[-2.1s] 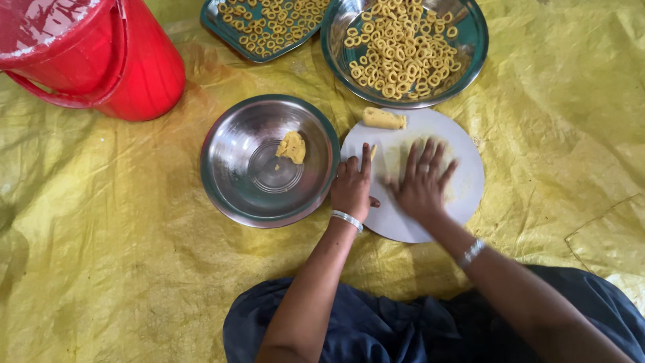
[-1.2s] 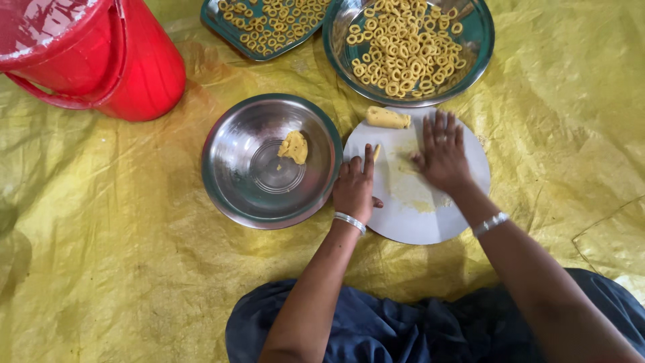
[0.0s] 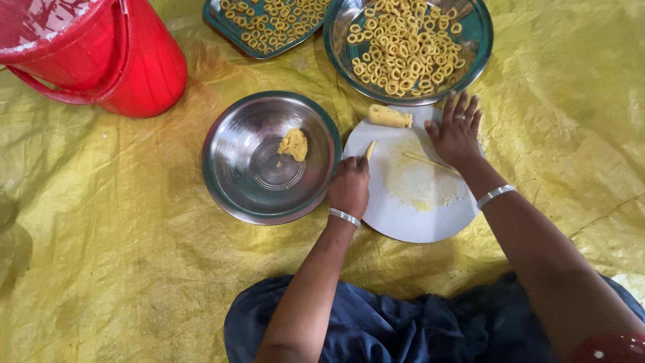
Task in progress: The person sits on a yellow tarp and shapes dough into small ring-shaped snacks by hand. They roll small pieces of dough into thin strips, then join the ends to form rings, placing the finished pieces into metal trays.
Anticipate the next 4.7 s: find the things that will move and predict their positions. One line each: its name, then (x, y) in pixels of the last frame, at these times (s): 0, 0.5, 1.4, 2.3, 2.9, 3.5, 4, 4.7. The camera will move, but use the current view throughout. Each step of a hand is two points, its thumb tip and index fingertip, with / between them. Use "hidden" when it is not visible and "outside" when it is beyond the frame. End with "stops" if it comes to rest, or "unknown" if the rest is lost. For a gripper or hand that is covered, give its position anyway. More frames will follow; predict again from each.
thin yellow dough strip: (428, 161) (438, 209) hidden (426, 174) (426, 195) hidden hidden (430, 170)
right hand: (425, 122)/(453, 92) (373, 228)/(397, 185) (399, 177)/(421, 140) (422, 162)/(435, 123) (386, 213)/(399, 171) (386, 218)/(389, 181) (386, 222)/(385, 181) (424, 133)/(452, 104)

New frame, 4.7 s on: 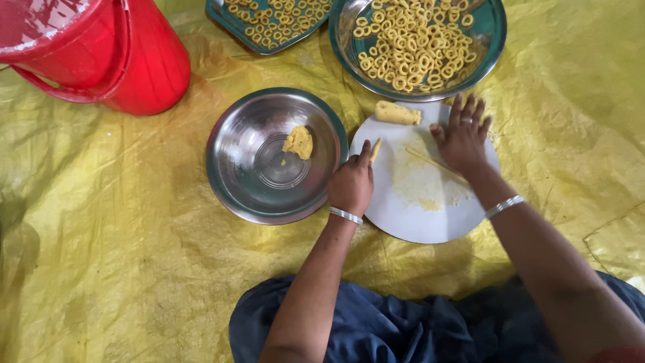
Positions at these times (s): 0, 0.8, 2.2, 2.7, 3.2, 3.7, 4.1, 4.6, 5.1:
thin yellow dough strip: (435, 163) (436, 160) (412, 178) (412, 196) (429, 201) (426, 189) (435, 197) (445, 210) (439, 212)
left hand: (369, 166)/(367, 141) (370, 167)/(368, 143) (364, 172)/(366, 152) (411, 207)/(413, 206) (417, 180)/(416, 180) (419, 181)/(406, 167) (429, 192)/(417, 175) (433, 200)/(426, 180) (427, 202)/(415, 180)
right hand: (430, 125)/(459, 95) (435, 153)/(465, 115) (450, 196)/(458, 180) (448, 213)/(447, 211) (457, 231)/(455, 218) (446, 216)/(439, 198) (454, 205)/(448, 191) (457, 217)/(459, 203) (458, 216)/(458, 204)

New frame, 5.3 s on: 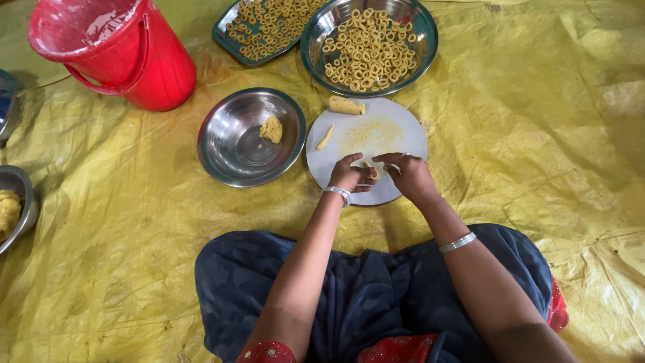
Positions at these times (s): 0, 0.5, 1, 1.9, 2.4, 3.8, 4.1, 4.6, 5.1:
thin yellow dough strip: (373, 173) (371, 174) (372, 172) (373, 166) (376, 167) (377, 182) (375, 181) (378, 183) (391, 174)
left hand: (372, 169)/(361, 155) (369, 175)/(361, 159) (360, 170)/(360, 170) (361, 165)/(364, 167) (369, 162)/(372, 164) (372, 176)/(364, 158) (372, 173)/(363, 156) (369, 175)/(371, 164) (376, 191)/(381, 180)

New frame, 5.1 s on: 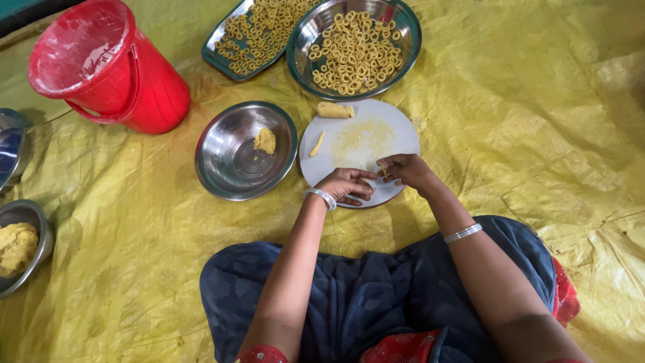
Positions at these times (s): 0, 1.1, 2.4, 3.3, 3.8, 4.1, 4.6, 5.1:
thin yellow dough strip: (385, 171) (379, 164) (369, 160) hidden hidden hidden hidden hidden
small yellow dough piece: (317, 144) (317, 144) (354, 165) hidden hidden hidden (358, 153) (352, 161)
left hand: (369, 191)/(374, 179) (327, 178)/(332, 172) (344, 170)/(351, 157) (388, 186)/(366, 153) (391, 184)/(369, 151) (387, 170)/(368, 138) (342, 175)/(332, 152) (330, 164)/(326, 146)
right hand: (390, 169)/(381, 164) (374, 172)/(379, 162) (382, 155)/(375, 148) (404, 140)/(404, 133) (404, 142)/(403, 135) (405, 144)/(402, 135) (370, 161)/(383, 134) (351, 160)/(367, 123)

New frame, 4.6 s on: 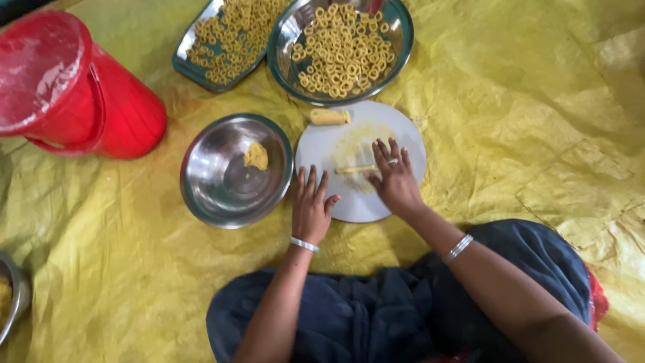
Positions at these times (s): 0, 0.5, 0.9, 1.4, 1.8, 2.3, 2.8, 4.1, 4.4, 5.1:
small yellow dough piece: (355, 169) (350, 178) (354, 180) (359, 183) (359, 201) (364, 177) (372, 194) (386, 179) (381, 174) (390, 187)
left hand: (340, 195)/(325, 170) (322, 181)/(316, 162) (321, 180)/(314, 162) (323, 179)/(316, 162) (322, 179)/(316, 163) (323, 178)/(319, 162) (351, 200)/(337, 167) (321, 190)/(321, 166) stops
right hand: (366, 175)/(377, 144) (344, 173)/(357, 133) (348, 160)/(376, 126) (346, 189)/(364, 151) (332, 220)/(344, 176) (355, 175)/(369, 136) (383, 203)/(383, 187) (347, 211)/(356, 169) (336, 198)/(347, 155) (350, 227)/(355, 185)

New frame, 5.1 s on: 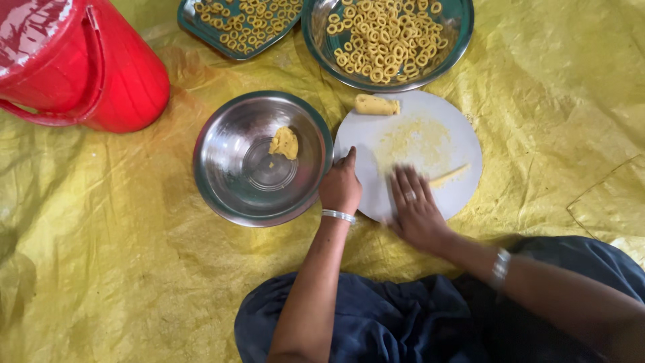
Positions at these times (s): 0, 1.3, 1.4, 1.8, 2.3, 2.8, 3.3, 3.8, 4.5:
small yellow dough piece: (437, 180) (427, 155) (427, 168) (423, 175) (420, 188) (411, 183) (418, 167) (412, 156) (409, 163)
right hand: (384, 219)/(395, 174) (367, 127)/(393, 90) (366, 158)/(393, 119) (385, 140)/(417, 100) (376, 170)/(410, 128) (399, 170)/(430, 129) (394, 136)/(429, 97) (405, 118)/(434, 77) (409, 135)/(436, 95)

